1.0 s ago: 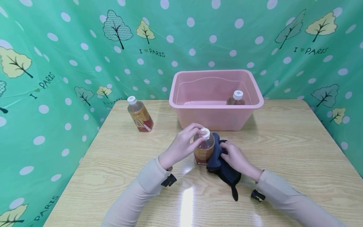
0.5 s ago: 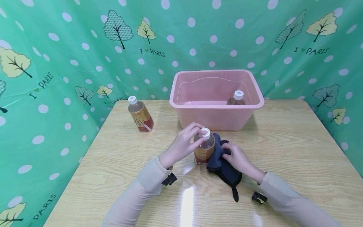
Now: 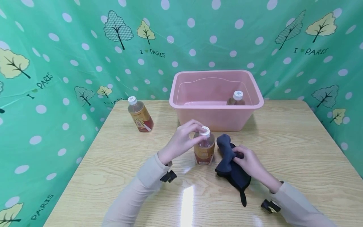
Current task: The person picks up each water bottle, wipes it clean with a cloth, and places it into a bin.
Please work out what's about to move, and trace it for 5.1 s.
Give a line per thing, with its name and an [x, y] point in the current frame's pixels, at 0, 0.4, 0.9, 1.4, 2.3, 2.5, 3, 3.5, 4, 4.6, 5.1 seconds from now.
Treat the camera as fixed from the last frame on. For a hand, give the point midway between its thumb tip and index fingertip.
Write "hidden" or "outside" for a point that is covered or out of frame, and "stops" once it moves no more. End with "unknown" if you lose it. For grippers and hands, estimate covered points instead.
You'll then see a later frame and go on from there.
tea bottle with white cap: [204, 148] [205, 136] [207, 108] [213, 76] [216, 81] [215, 86] [214, 95] [214, 98] [215, 101] stops
left hand: [205, 136] [206, 121] [208, 81] [216, 43] [220, 55] [219, 61] [217, 76] [216, 83] [217, 90] [216, 94] [215, 94]

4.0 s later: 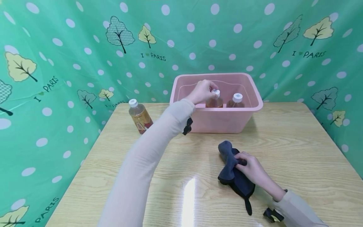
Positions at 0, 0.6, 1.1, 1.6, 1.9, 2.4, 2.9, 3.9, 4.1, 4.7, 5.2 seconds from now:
tea bottle with white cap: [141, 117] [141, 117] [141, 117] [141, 117] [141, 117] [141, 117] [141, 117] [140, 118] [141, 118] [141, 120] [147, 126]
left hand: [216, 92] [216, 96] [215, 96] [207, 94] [198, 94] [176, 93] [155, 95] [133, 99] [132, 100] [132, 103] [139, 108]

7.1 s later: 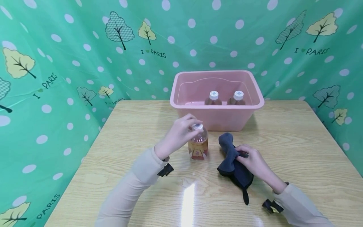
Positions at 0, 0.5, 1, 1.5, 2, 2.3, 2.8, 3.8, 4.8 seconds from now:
tea bottle with white cap: [198, 143] [203, 146] [204, 149] stops
dark gray and black cloth: [234, 163] [233, 162] [230, 158] [225, 154] [222, 153] [222, 154] [222, 157] [223, 163] [221, 157]
left hand: [200, 128] [206, 132] [207, 135] stops
right hand: [234, 156] [233, 155] [231, 151] [226, 145] [221, 143] [221, 145] [220, 149] [219, 153] [220, 147]

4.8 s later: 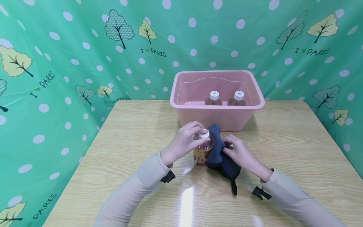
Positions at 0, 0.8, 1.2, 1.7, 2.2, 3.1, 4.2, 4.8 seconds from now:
dark gray and black cloth: [222, 157] [223, 162] [223, 163] [222, 159] [222, 156] [222, 163] [227, 163] [229, 162]
right hand: [220, 147] [219, 153] [219, 154] [220, 149] [221, 147] [219, 154] [226, 155] [231, 155]

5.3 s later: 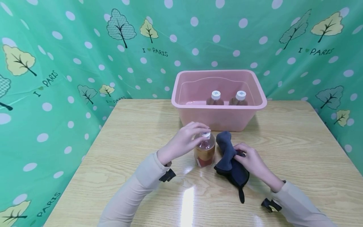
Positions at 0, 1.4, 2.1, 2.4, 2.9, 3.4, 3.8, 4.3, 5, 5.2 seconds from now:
dark gray and black cloth: [230, 162] [222, 156] [221, 160] [221, 162] [222, 164] [221, 161] [221, 157] [221, 158] [222, 163] [222, 164]
right hand: [231, 155] [222, 145] [221, 150] [220, 152] [219, 156] [221, 151] [222, 147] [221, 148] [220, 153] [219, 154]

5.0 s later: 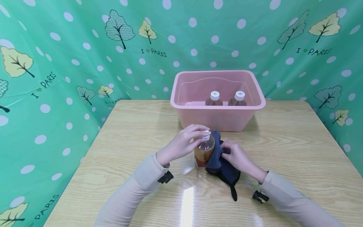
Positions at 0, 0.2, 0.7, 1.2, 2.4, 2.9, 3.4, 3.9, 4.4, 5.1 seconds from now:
dark gray and black cloth: [221, 163] [222, 165] [222, 164] [221, 158] [222, 164] [222, 165] [226, 164] [232, 164] stops
right hand: [219, 153] [219, 155] [219, 154] [220, 148] [219, 154] [218, 155] [225, 155] [234, 157] stops

